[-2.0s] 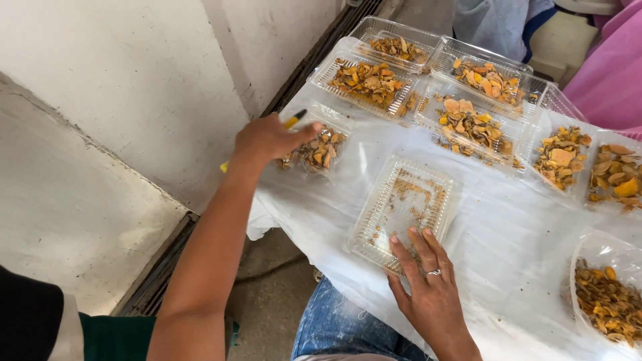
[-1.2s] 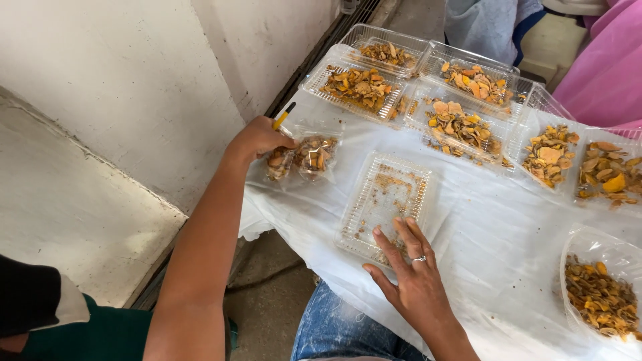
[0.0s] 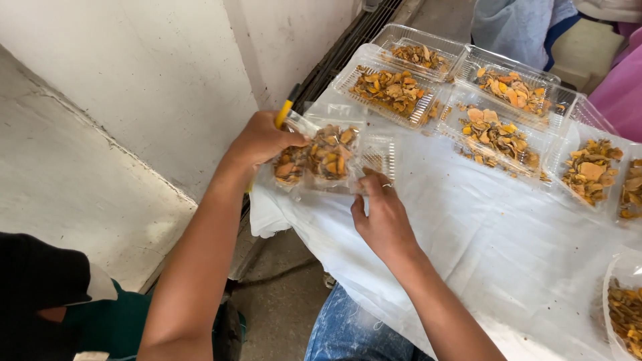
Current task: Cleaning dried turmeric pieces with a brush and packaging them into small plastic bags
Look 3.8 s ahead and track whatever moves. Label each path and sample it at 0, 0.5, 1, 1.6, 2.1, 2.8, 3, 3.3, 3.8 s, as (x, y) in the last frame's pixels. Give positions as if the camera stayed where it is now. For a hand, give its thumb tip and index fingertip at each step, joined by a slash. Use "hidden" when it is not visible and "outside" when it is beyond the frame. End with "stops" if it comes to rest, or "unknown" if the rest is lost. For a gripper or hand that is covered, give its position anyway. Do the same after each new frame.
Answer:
yellow paintbrush with black tip: (273, 130) (303, 120) (304, 115) (308, 98) (361, 215) (521, 273) outside outside outside
clear ribbed plastic tray with crumbs: (346, 162) (347, 162) (341, 157) (359, 151) stops
pair of small bags filled with turmeric: (316, 153) (342, 150) (344, 147) (367, 137) stops
open clear clamshell with turmeric slices: (617, 180) (617, 180) (617, 180) (617, 180) (617, 180) (617, 180) (617, 180) (617, 180) outside
left hand: (307, 143)/(296, 135) (329, 126)/(317, 121) (329, 123)/(319, 110) (327, 93)/(314, 91) (403, 216)/(399, 200) (548, 300)/(607, 274) outside (638, 353)/outside (562, 152)/(535, 145)
right hand: (358, 200)/(359, 187) (355, 194)/(379, 153) (368, 184)/(372, 160) (363, 194)/(402, 152) (511, 319)/(519, 282) outside outside outside outside

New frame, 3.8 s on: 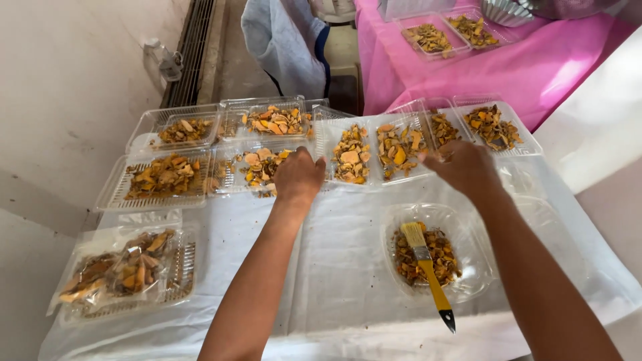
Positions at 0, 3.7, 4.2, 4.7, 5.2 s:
open clear clamshell with turmeric slices: (373, 150) (301, 277) stops
left hand: (323, 162)/(308, 164) outside outside outside outside
right hand: (424, 158)/(437, 152) outside outside outside outside

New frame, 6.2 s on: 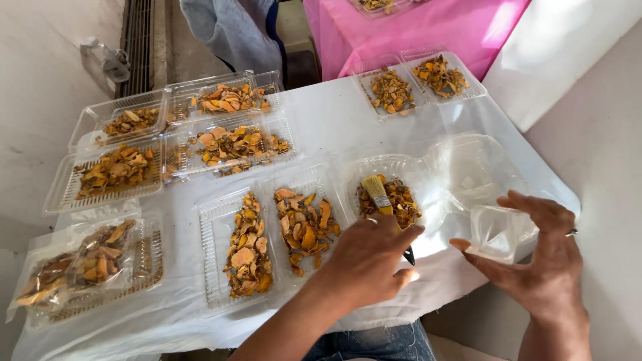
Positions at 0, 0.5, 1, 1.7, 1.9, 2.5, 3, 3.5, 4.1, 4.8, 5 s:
yellow paintbrush with black tip: (389, 219) (307, 241) (298, 230) stops
small clear plastic bag: (498, 233) (503, 218) (470, 186) (436, 180) (432, 180) (409, 182) (407, 180) (409, 179) (441, 166) (423, 176) (420, 174)
pinch of dried turmeric pieces: hidden hidden hidden (390, 192) (380, 187) (391, 176) (394, 183) (403, 183) (442, 167) hidden hidden
left hand: (411, 270)/(419, 226) (319, 277)/(319, 257) (340, 274)/(326, 240) (374, 204)/(387, 201) (385, 191)/(390, 179) (392, 182)/(392, 169) (391, 168)/(393, 159) (373, 179)/(382, 162) (392, 209)/(403, 200) (401, 172)/(402, 164) (393, 169)/(393, 157)
right hand: (454, 248)/(514, 203) (467, 235)/(520, 188) (448, 218)/(464, 154) (428, 210)/(424, 146) (425, 209)/(422, 145) (401, 209)/(403, 144) (392, 208)/(398, 148) (397, 208)/(407, 142) (424, 193)/(441, 130) (405, 204)/(410, 143) (400, 204)/(407, 143)

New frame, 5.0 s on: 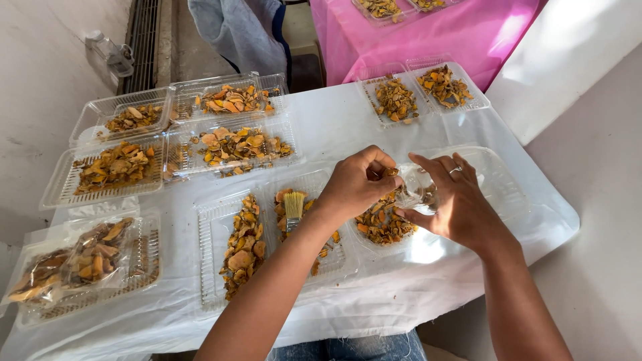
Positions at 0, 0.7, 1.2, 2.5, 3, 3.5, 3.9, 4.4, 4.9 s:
small clear plastic bag: (421, 189) (413, 191) (413, 191) (411, 185) (409, 188) (405, 202) (409, 200) (426, 206) (463, 186)
pinch of dried turmeric pieces: (387, 173) (401, 190) (402, 189) hidden hidden hidden hidden hidden hidden
left hand: (395, 182)/(396, 170) (393, 182)/(395, 171) (389, 180)/(398, 171) (382, 187)/(392, 182) (385, 197)/(397, 194) (405, 225)/(393, 220) (410, 215)/(401, 198) (433, 251)/(432, 223) (400, 231)/(410, 203)
right hand: (400, 217)/(409, 156) (397, 218)/(409, 157) (395, 220)/(409, 157) (451, 196)/(456, 184) (444, 201)/(446, 201) (448, 206)/(449, 210) (442, 211)/(448, 205) (408, 242)/(428, 179) (434, 224)/(469, 149)

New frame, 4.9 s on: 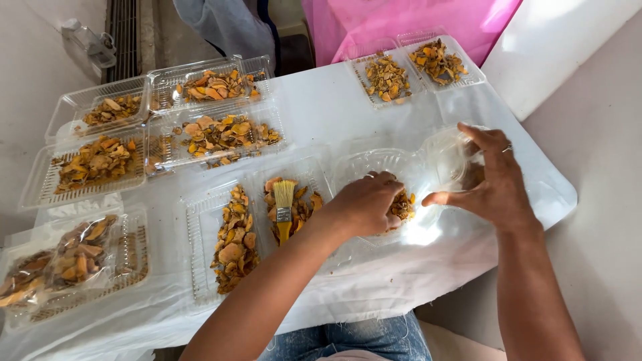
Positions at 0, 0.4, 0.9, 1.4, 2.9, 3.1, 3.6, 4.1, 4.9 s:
small clear plastic bag: (456, 165) (460, 167) (445, 167) (427, 166) (403, 169) (401, 169) (397, 170) (424, 158) (448, 165)
pinch of dried turmeric pieces: hidden hidden (394, 197) (388, 164) (388, 147) (386, 158) hidden hidden hidden
left hand: (392, 215)/(402, 185) (399, 222)/(401, 193) (381, 216)/(396, 204) (380, 171)/(384, 159) (374, 156)/(372, 147) (372, 173)/(367, 158) (375, 154)/(370, 167) (389, 131)/(412, 104) (373, 220)/(374, 200)
right hand: (427, 206)/(462, 126) (437, 197)/(463, 138) (423, 200)/(434, 138) (414, 194)/(418, 134) (379, 194)/(404, 126) (377, 197)/(401, 130) (373, 196)/(397, 134) (391, 186)/(435, 122) (416, 188)/(469, 128)

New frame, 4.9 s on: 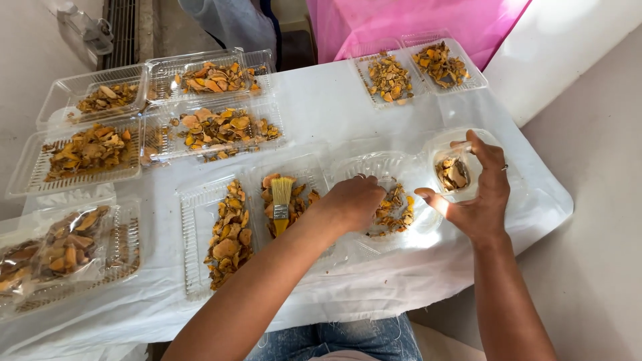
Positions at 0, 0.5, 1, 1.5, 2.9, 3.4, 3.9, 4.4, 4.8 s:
small clear plastic bag: (450, 170) (444, 171) (421, 178) (408, 177) (381, 174) (384, 184) (398, 174) (425, 164) (449, 165)
pinch of dried turmeric pieces: hidden (386, 208) (381, 177) (384, 168) (364, 166) hidden hidden hidden hidden
left hand: (371, 223)/(373, 202) (371, 209)/(371, 214) (376, 178)/(381, 170) (381, 174)/(380, 162) (349, 164)/(350, 153) (368, 169)/(367, 160) (393, 176)/(387, 164) (372, 161)/(378, 150) (396, 225)/(399, 196)
right hand: (417, 192)/(473, 135) (419, 205)/(441, 133) (405, 208)/(412, 150) (395, 209)/(401, 150) (356, 203)/(397, 126) (355, 204)/(390, 140) (371, 194)/(401, 153) (386, 187)/(438, 139) (411, 176)/(472, 134)

